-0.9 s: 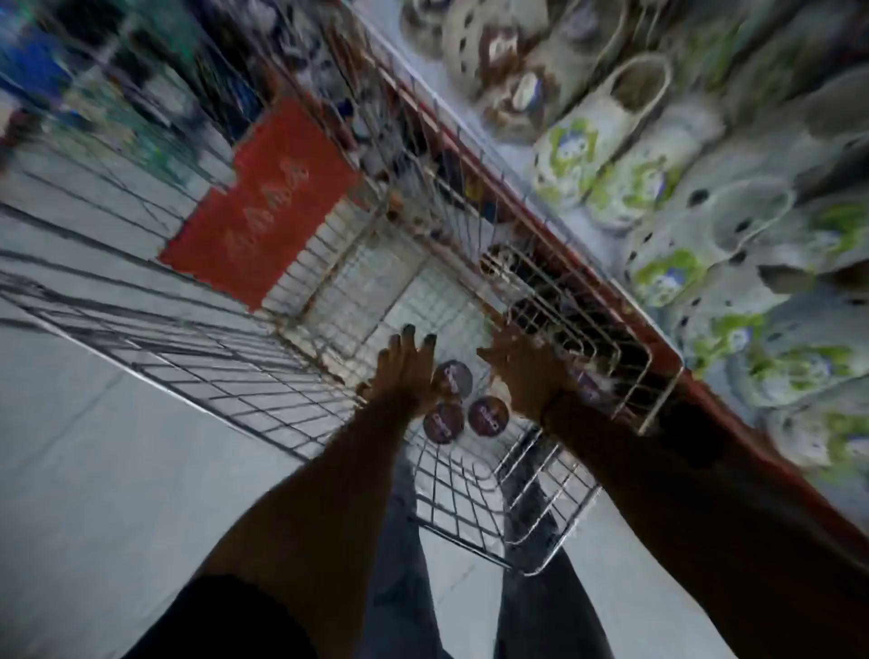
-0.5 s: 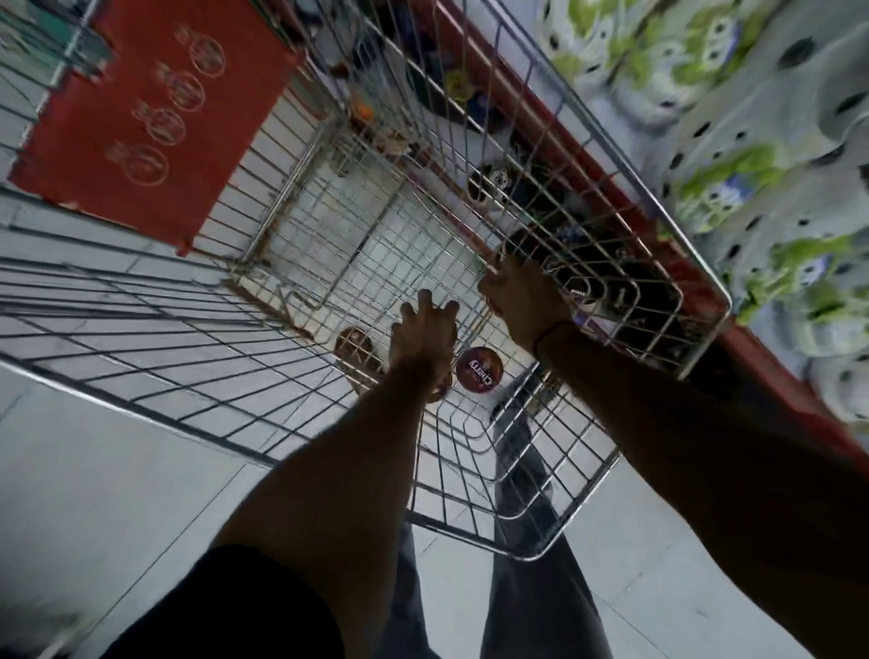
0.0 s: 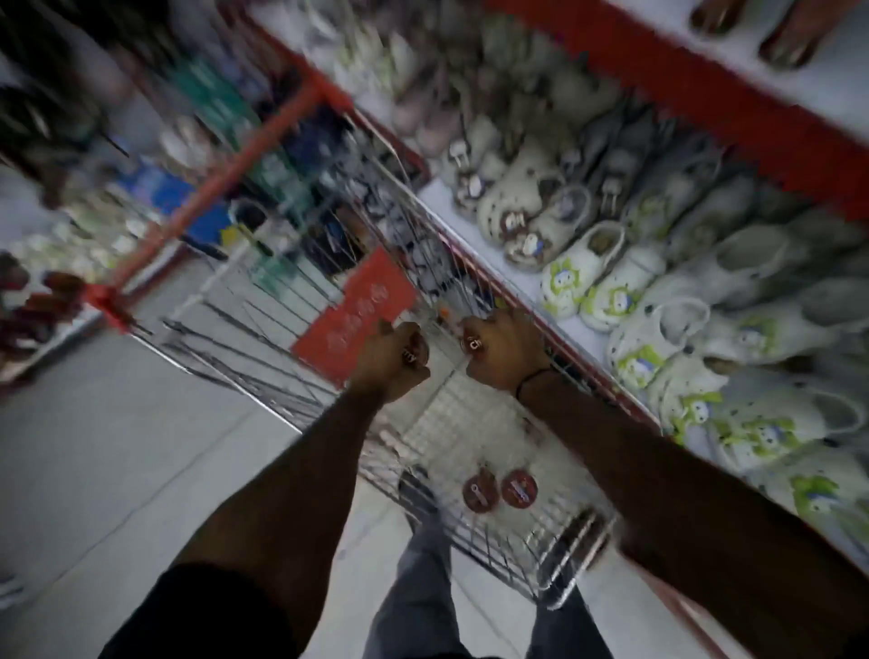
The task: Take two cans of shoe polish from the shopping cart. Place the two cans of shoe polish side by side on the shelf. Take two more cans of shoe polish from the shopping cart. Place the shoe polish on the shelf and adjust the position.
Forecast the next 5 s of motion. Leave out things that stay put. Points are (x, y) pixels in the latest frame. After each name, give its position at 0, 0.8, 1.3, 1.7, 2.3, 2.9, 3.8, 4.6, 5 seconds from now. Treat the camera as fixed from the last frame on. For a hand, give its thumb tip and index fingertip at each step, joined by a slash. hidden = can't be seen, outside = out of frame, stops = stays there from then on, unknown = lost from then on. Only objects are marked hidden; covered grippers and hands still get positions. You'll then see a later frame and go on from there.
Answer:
round dark red shoe polish tin: (410, 356) outside outside outside hidden hidden hidden outside outside
round dark red shoe polish tin: (474, 344) outside outside outside outside stops
round dark red shoe polish tin: (481, 492) (481, 492) (481, 492) (481, 492) (481, 492) (481, 492) (437, 334) outside outside
round dark red shoe polish tin: (519, 488) (519, 488) (519, 488) (519, 488) (519, 488) (519, 488) (502, 333) outside outside
left hand: (417, 363)/(409, 323) outside outside outside outside (471, 467)/(461, 435) (456, 352)/(436, 315) outside outside
right hand: (469, 356)/(468, 314) outside outside outside outside (510, 452)/(506, 420) (494, 345)/(504, 300) outside outside

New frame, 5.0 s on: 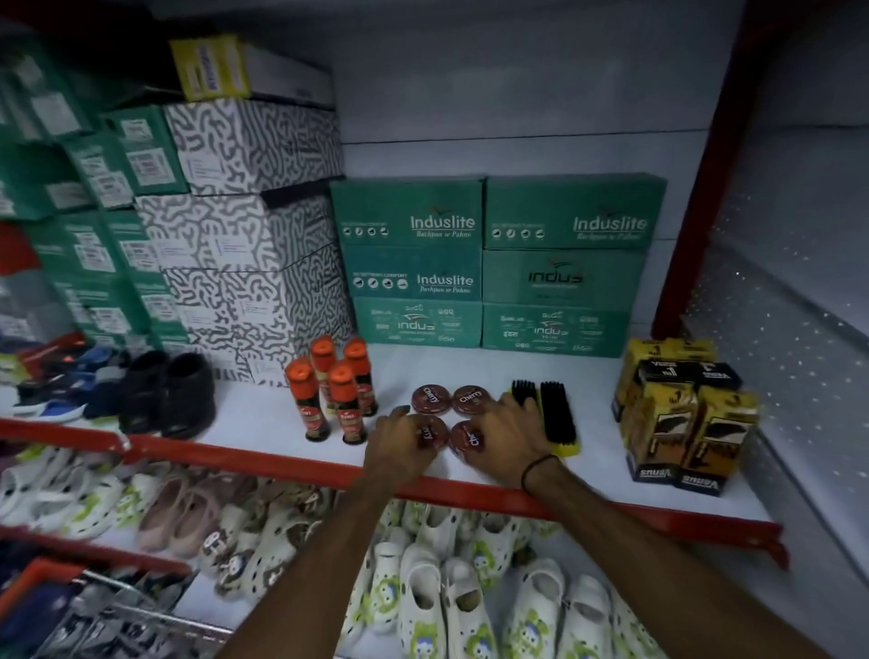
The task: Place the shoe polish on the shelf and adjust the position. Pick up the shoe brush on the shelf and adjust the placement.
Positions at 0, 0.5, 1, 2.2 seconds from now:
left hand: (432, 442)/(433, 432) (414, 413)/(433, 389) (418, 411)/(434, 395) (529, 453)/(531, 399)
right hand: (459, 446)/(475, 432) (471, 415)/(463, 393) (466, 414)/(462, 401) (560, 454)/(556, 404)

